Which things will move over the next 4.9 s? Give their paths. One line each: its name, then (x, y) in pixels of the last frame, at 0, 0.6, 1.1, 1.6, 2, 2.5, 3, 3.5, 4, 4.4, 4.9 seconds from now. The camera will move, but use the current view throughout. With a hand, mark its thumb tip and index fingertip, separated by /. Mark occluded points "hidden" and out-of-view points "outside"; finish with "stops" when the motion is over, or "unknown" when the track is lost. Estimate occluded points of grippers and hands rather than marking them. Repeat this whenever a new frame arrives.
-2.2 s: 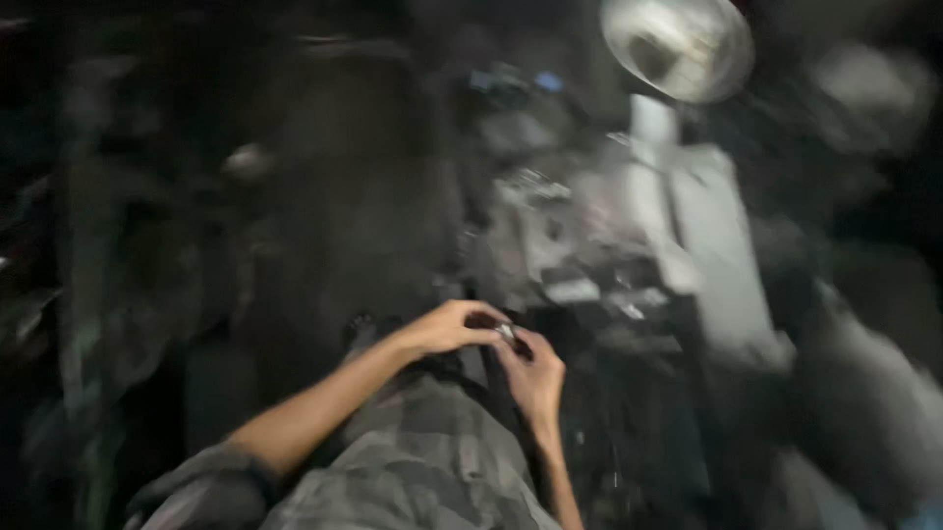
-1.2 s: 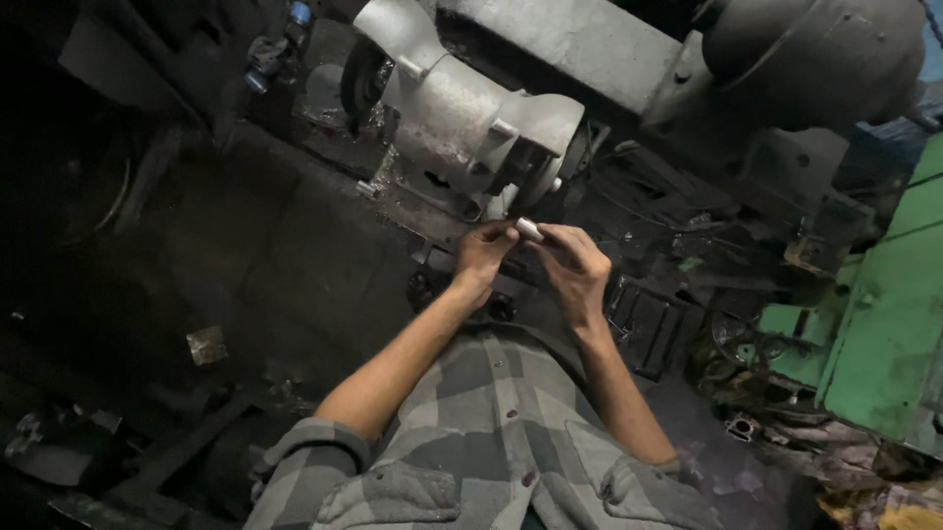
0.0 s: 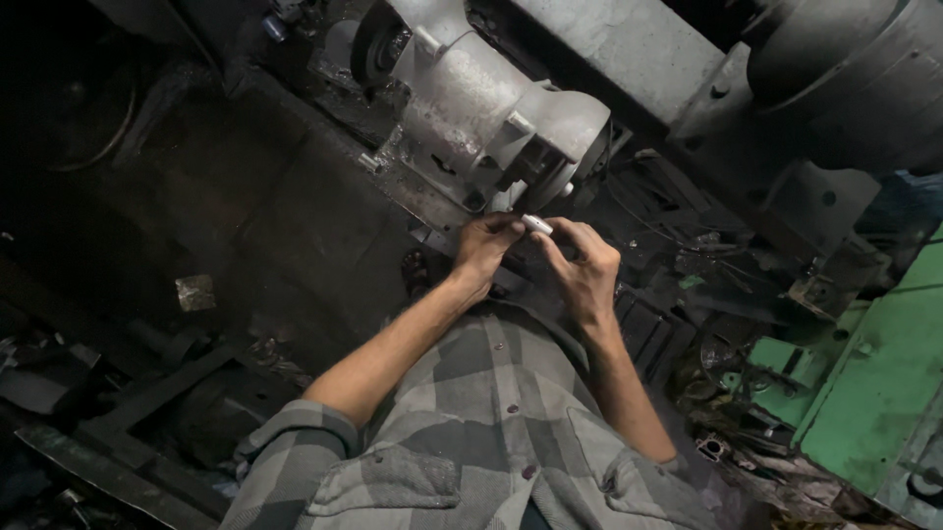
small shiny metal sleeve: (538, 225) (537, 225) (534, 223) (535, 225) (540, 232) (537, 228) (538, 228) (546, 238) (525, 251) (533, 237) (534, 229)
left hand: (522, 225)/(527, 222) (523, 224)/(529, 223) (522, 223)/(528, 224) (524, 224)/(529, 222) (522, 233)/(528, 225) (522, 230)/(527, 227) (522, 231)/(527, 229) (530, 237)/(534, 239) (527, 262)/(535, 251) (521, 237)/(529, 229) (523, 231)/(529, 229)
right hand: (538, 236)/(548, 219) (544, 233)/(549, 224) (545, 227)/(541, 226) (553, 216)/(538, 242) (534, 248)/(548, 224) (538, 241)/(547, 217) (539, 234)/(544, 220) (561, 228)/(550, 261) (518, 275)/(529, 237) (545, 250)/(545, 226) (539, 242)/(550, 222)

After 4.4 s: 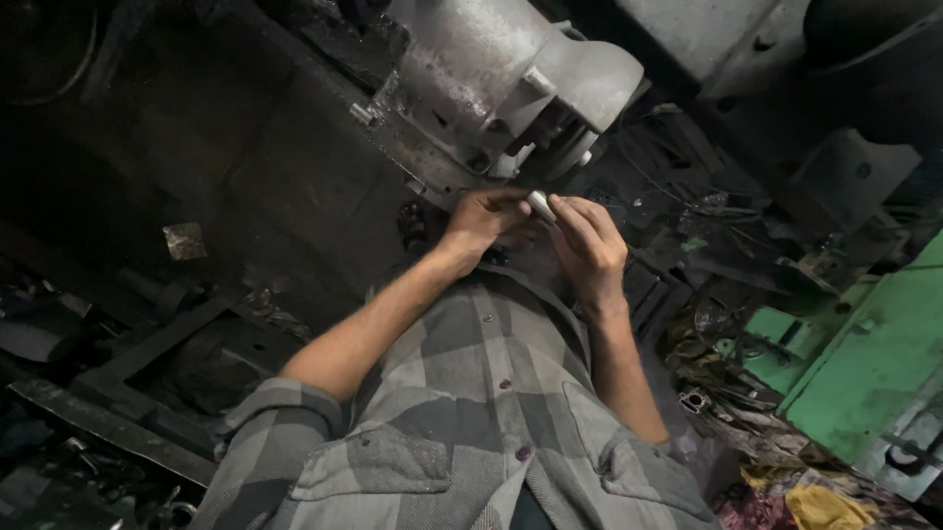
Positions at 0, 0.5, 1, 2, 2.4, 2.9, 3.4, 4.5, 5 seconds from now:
right hand: (553, 221)/(556, 197) (547, 213)/(562, 192) (546, 209)/(561, 192) (567, 188)/(547, 216) (571, 196)/(549, 220) (548, 217)/(563, 194) (546, 210)/(560, 190) (566, 190)/(548, 216) (543, 222)/(556, 199)

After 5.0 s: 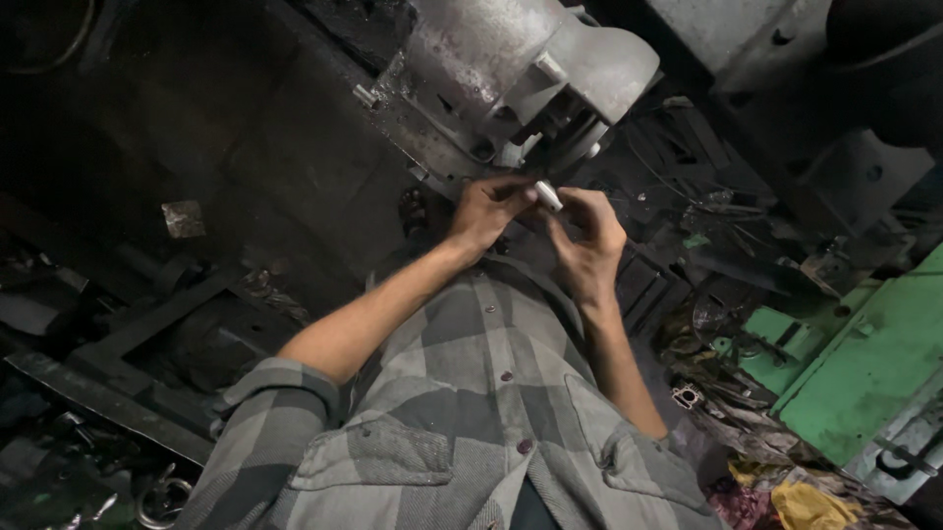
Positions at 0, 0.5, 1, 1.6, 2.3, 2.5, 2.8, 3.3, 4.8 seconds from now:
right hand: (547, 214)/(562, 191) (550, 202)/(567, 181) (555, 193)/(558, 189) (573, 177)/(561, 214) (550, 202)/(565, 183) (553, 196)/(563, 184) (560, 193)/(558, 189) (571, 180)/(552, 211) (552, 198)/(563, 186)

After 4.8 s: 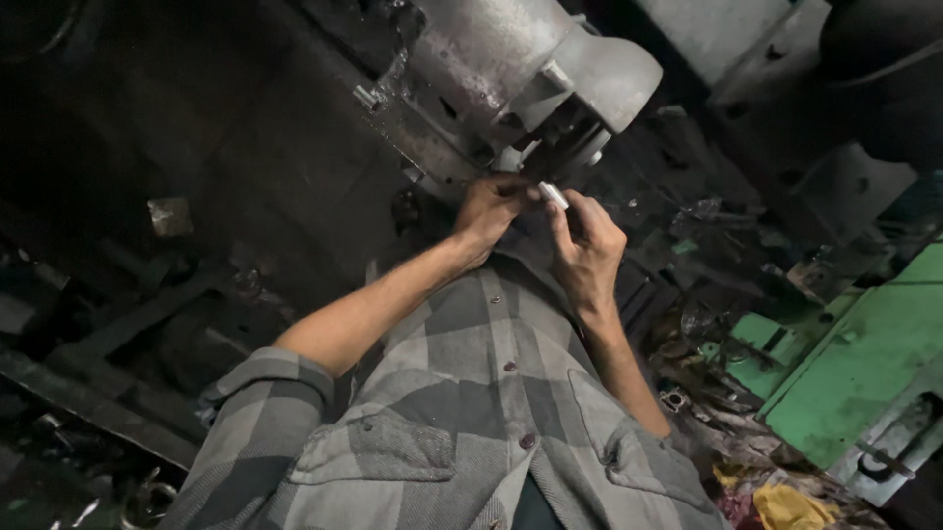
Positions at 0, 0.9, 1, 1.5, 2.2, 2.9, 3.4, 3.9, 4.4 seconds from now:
small shiny metal sleeve: (553, 196) (556, 203) (549, 201) (552, 194) (550, 194) (542, 240) (524, 301) (674, 445) (696, 483)
left hand: (539, 196)/(542, 193) (541, 200)/(544, 192) (536, 204)/(540, 194) (537, 194)/(542, 193) (535, 193)/(541, 192) (527, 241)/(537, 222) (532, 274)/(531, 286) (597, 304)/(590, 308) (900, 361)/(892, 359)
right hand: (552, 204)/(563, 193) (572, 190)/(556, 225) (564, 203)/(558, 208) (550, 204)/(565, 189) (571, 189)/(552, 220) (533, 256)/(555, 236) (516, 309)/(547, 300) (656, 435)/(687, 443) (694, 480)/(711, 472)

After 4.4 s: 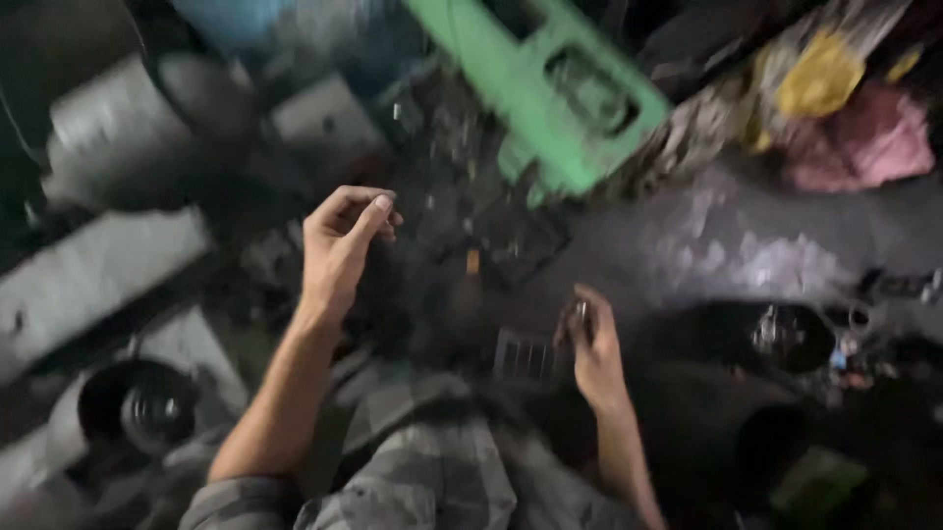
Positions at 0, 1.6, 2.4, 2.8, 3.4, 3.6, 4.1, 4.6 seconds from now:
small shiny metal sleeve: (581, 314) hidden outside outside outside outside outside outside
right hand: (575, 316)/(575, 294) (665, 274)/(666, 268) outside outside outside outside outside outside

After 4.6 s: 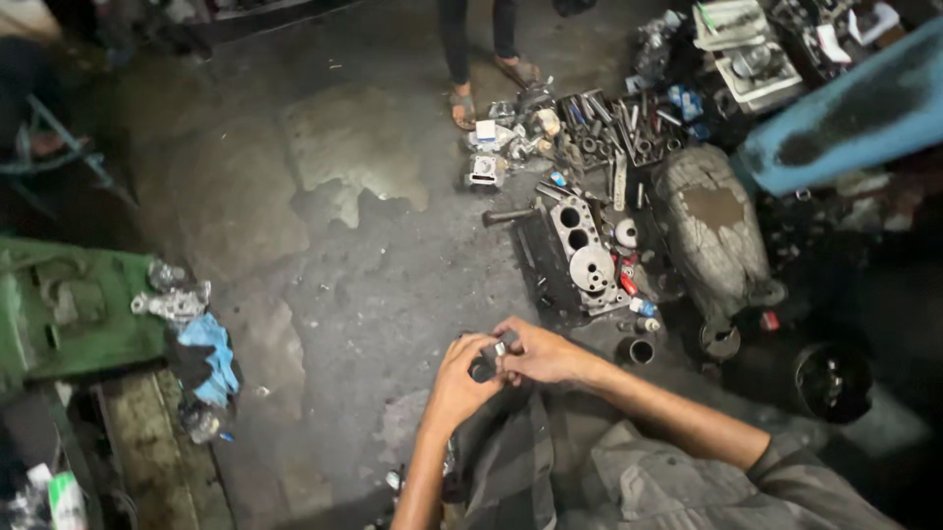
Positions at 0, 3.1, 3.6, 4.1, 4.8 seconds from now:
left hand: (504, 378)/(495, 343) outside outside outside outside

